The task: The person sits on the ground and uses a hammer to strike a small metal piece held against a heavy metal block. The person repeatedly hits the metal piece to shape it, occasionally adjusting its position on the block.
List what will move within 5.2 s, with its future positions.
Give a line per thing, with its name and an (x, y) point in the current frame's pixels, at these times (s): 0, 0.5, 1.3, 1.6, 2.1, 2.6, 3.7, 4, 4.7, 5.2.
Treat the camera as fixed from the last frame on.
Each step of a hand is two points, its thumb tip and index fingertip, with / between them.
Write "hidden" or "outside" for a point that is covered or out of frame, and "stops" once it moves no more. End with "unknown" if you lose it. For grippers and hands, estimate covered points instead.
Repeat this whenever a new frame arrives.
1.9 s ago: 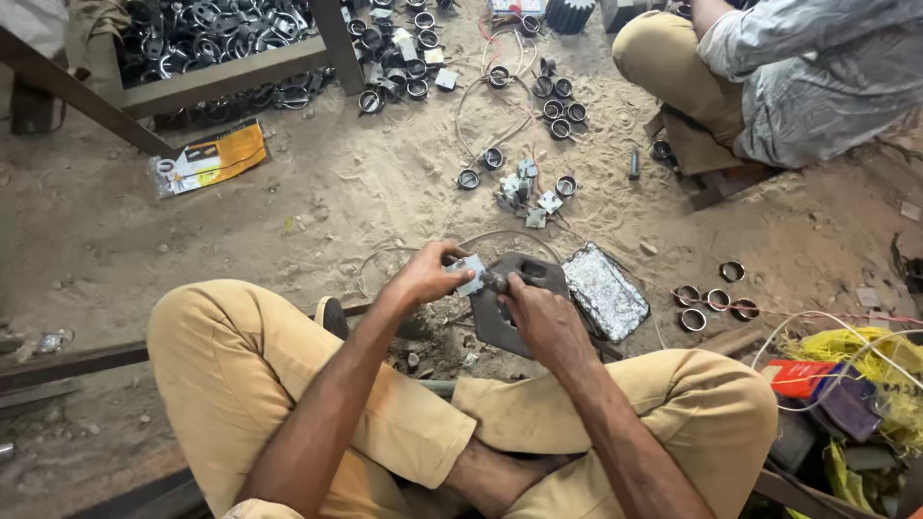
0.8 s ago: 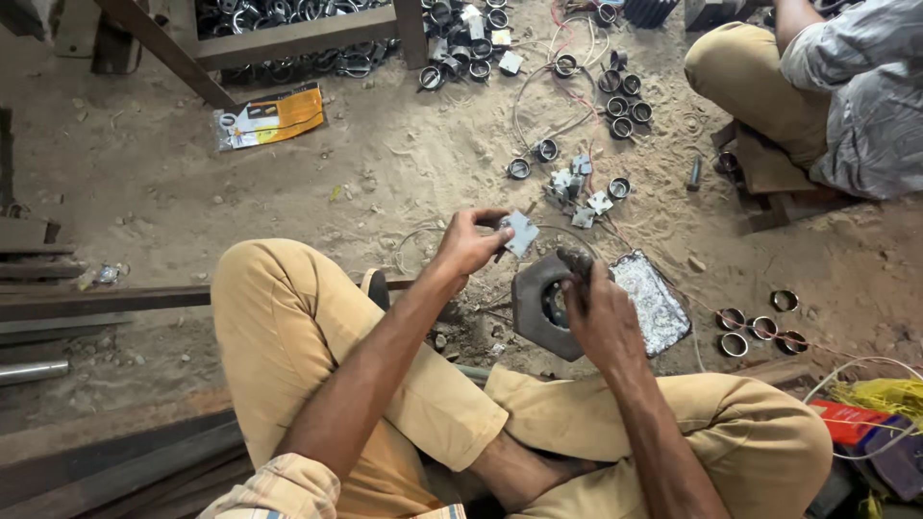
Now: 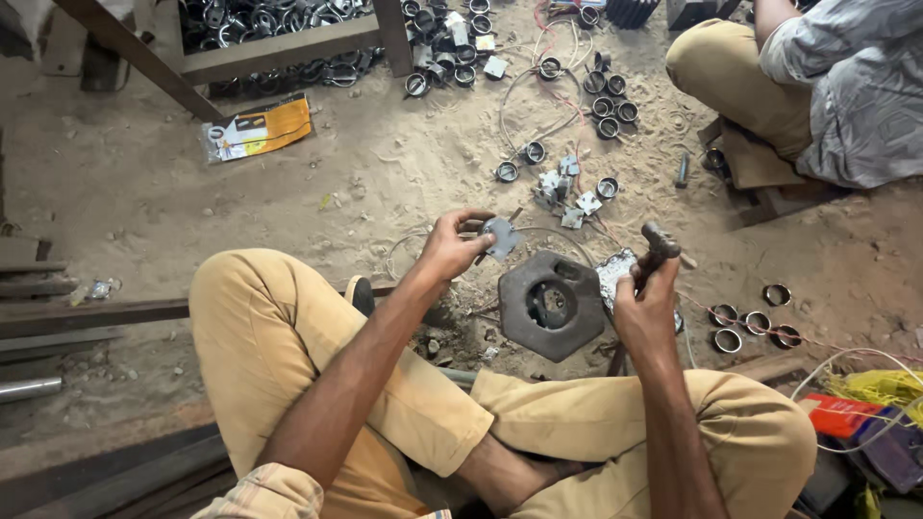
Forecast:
ball-peen hammer: (658, 248) (574, 262) (522, 273) (517, 269) (529, 261) (531, 268) (523, 268) (528, 268) (537, 260) (561, 244)
metal ring with square plate: (496, 235) (496, 251) (485, 261) (482, 258) (490, 255) (492, 252) (488, 260) (488, 260) (489, 256) (487, 244)
left hand: (494, 238)/(495, 217) (495, 249)/(497, 232) (485, 255)/(480, 242) (479, 255)/(484, 245) (487, 250)/(486, 241) (489, 250)/(488, 238) (487, 253)/(492, 242) (486, 256)/(494, 244) (489, 250)/(494, 239) (491, 253)/(489, 229)
right hand: (625, 273)/(649, 249) (578, 272)/(580, 260) (542, 281)/(533, 268) (535, 282)/(523, 265) (542, 275)/(542, 264) (547, 274)/(537, 263) (535, 285)/(541, 278) (536, 284)/(544, 281) (545, 273)/(548, 269) (565, 255)/(562, 246)

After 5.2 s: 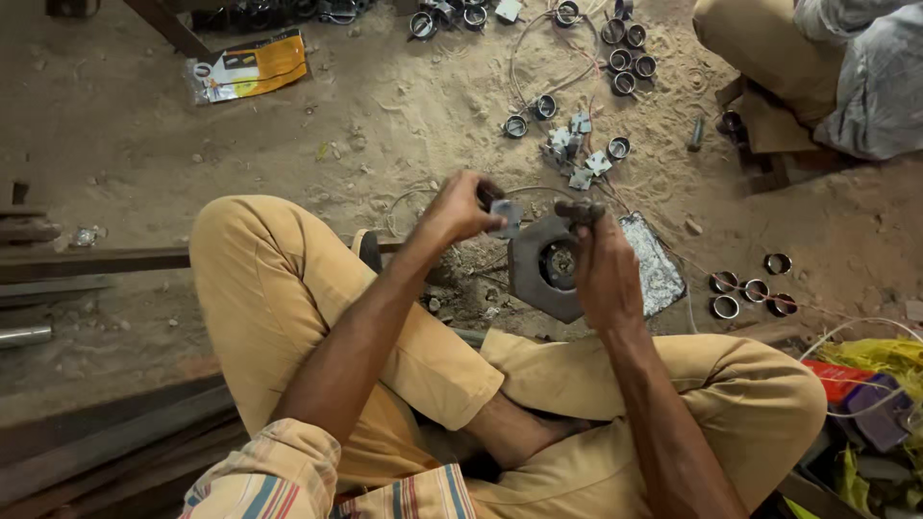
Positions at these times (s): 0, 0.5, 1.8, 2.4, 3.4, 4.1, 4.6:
ball-peen hammer: (581, 213) (576, 209) (572, 227) (579, 224) (569, 228) (572, 227) (561, 229)
metal ring with square plate: (500, 213) (511, 231) (525, 220) (521, 220) (526, 224) (525, 229) (517, 226)
left hand: (505, 222)/(503, 198) (518, 220)/(520, 201) (526, 223)/(507, 182) (518, 225)/(502, 209) (522, 233)/(504, 221) (521, 233)/(510, 219) (517, 232)/(503, 221)
right hand: (585, 225)/(581, 216) (582, 223)/(585, 221) (577, 240)/(573, 232) (576, 233)/(585, 227) (564, 253)/(576, 250) (572, 245)/(585, 239) (568, 242)/(577, 237)

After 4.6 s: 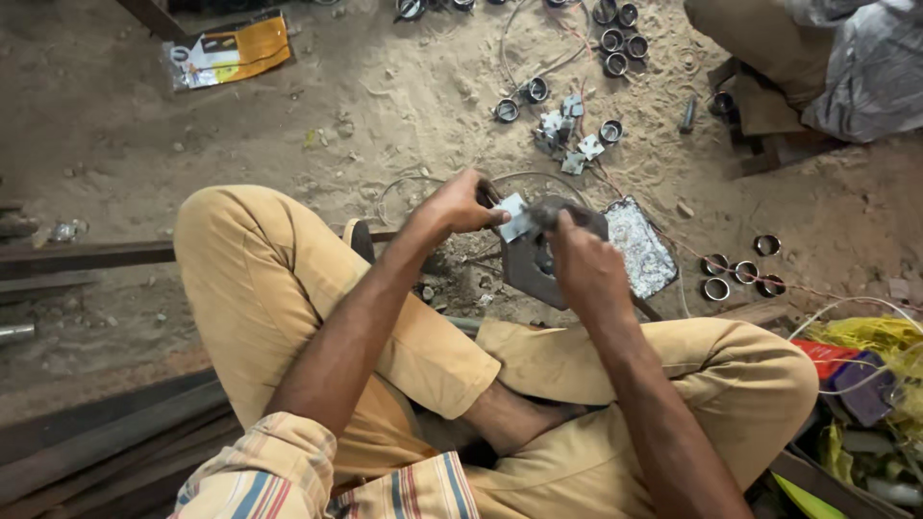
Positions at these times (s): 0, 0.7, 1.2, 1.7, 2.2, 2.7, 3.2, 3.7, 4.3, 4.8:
ball-peen hammer: (552, 216) (563, 214) (562, 230) (575, 227) (552, 242) (551, 241) (553, 244) (569, 234) (560, 243) (557, 239)
left hand: (508, 219)/(493, 208) (508, 214)/(492, 205) (511, 221)/(501, 210) (515, 224)/(499, 206) (517, 229)/(501, 219) stops
right hand: (561, 230)/(569, 224) (562, 231)/(563, 219) (566, 246)/(565, 232) (567, 246)/(575, 243) (557, 259)/(562, 244) (554, 258)/(563, 248) (561, 259)/(569, 245) (568, 251)/(576, 248) (562, 256)/(569, 243) (563, 257)/(571, 242)

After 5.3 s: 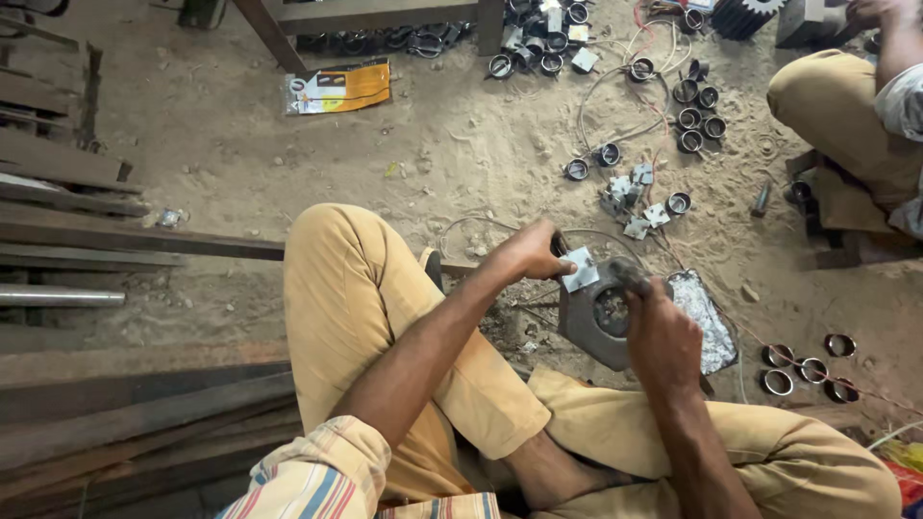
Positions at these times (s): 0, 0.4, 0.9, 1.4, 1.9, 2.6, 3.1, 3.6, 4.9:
ball-peen hammer: (633, 280) (645, 283) (611, 285) (640, 282) (618, 274) (622, 269) (649, 274) (639, 274) (602, 264)
metal ring with square plate: (575, 265) (577, 266) (575, 266) (577, 265) (575, 263) (574, 264) (577, 263) (567, 240) (558, 249)
left hand: (574, 271)/(555, 260) (574, 272)/(557, 258) (574, 272)/(558, 259) (574, 271)/(558, 252) (575, 269)/(559, 256) (574, 270)/(563, 256) (572, 270)/(562, 257) (569, 234)/(557, 224) (563, 240)/(552, 231)
right hand: (630, 294)/(641, 290) (632, 293)/(640, 286) (624, 299)/(631, 292) (630, 292)/(642, 290) (626, 292)/(637, 277) (628, 285)/(639, 270) (643, 285)/(651, 275) (634, 287)/(639, 288) (608, 273)/(616, 277)

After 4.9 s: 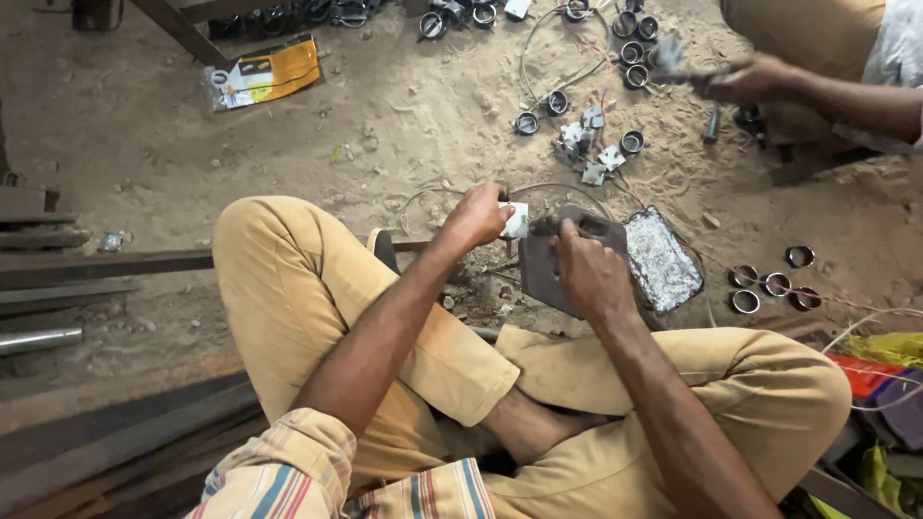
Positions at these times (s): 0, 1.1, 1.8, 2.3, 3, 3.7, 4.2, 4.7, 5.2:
ball-peen hammer: (551, 226) (557, 222) (550, 228) (564, 230) (561, 225) (563, 224) (564, 226) (560, 222) (630, 202)
metal ring with square plate: (512, 218) (514, 215) (517, 215) (507, 177) (514, 130) (557, 136) (577, 160) (532, 143) (550, 186)
left hand: (515, 209)/(504, 201) (511, 208)/(509, 198) (515, 209)/(512, 199) (500, 168)/(496, 159) (518, 161)/(507, 107) (544, 181)/(573, 154) (565, 208)/(587, 185) (528, 170)/(537, 138) (559, 206)/(562, 152)
right hand: (558, 235)/(568, 238) (562, 235)/(571, 228) (551, 241)/(562, 241) (564, 240)/(573, 243) (562, 235)/(571, 238) (564, 238)/(571, 234) (564, 238)/(569, 229) (562, 237)/(571, 236) (581, 216)/(600, 200)

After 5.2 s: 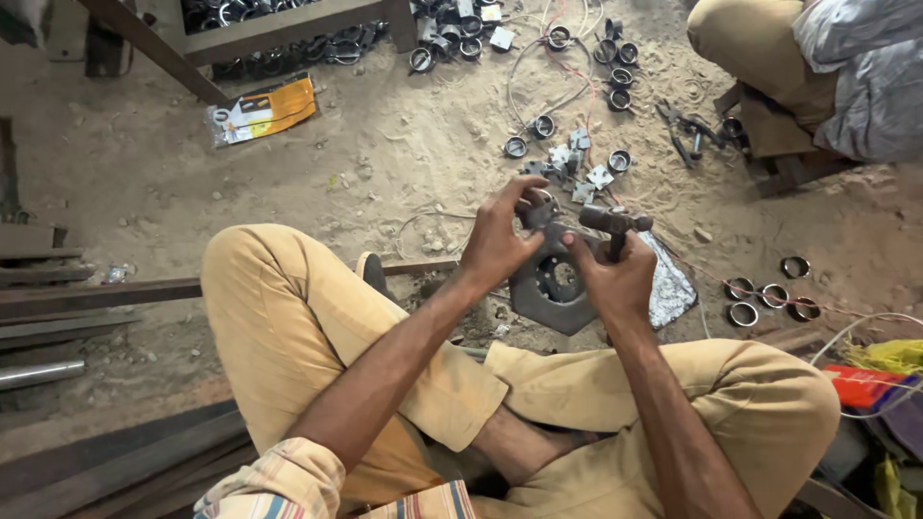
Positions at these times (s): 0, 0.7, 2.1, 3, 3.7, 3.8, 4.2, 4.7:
ball-peen hammer: (614, 225) (599, 233) (574, 245) (564, 254) (552, 264) (552, 265) (549, 265) (576, 244)
metal ring with square plate: (537, 211) (548, 231) (537, 237) stops
left hand: (546, 230)/(547, 179) (550, 241)/(555, 216) (521, 206)/(524, 198) (523, 243)/(513, 246) (526, 245)/(508, 258) (528, 247)/(507, 259) (525, 247)/(508, 259) (531, 241)/(511, 257)
right hand: (568, 239)/(586, 223) (572, 241)/(579, 237) (556, 253)/(569, 257) (546, 263)/(561, 260) (535, 273)/(538, 258) (534, 276)/(538, 264) (534, 276)/(536, 264) (551, 255)/(563, 241)

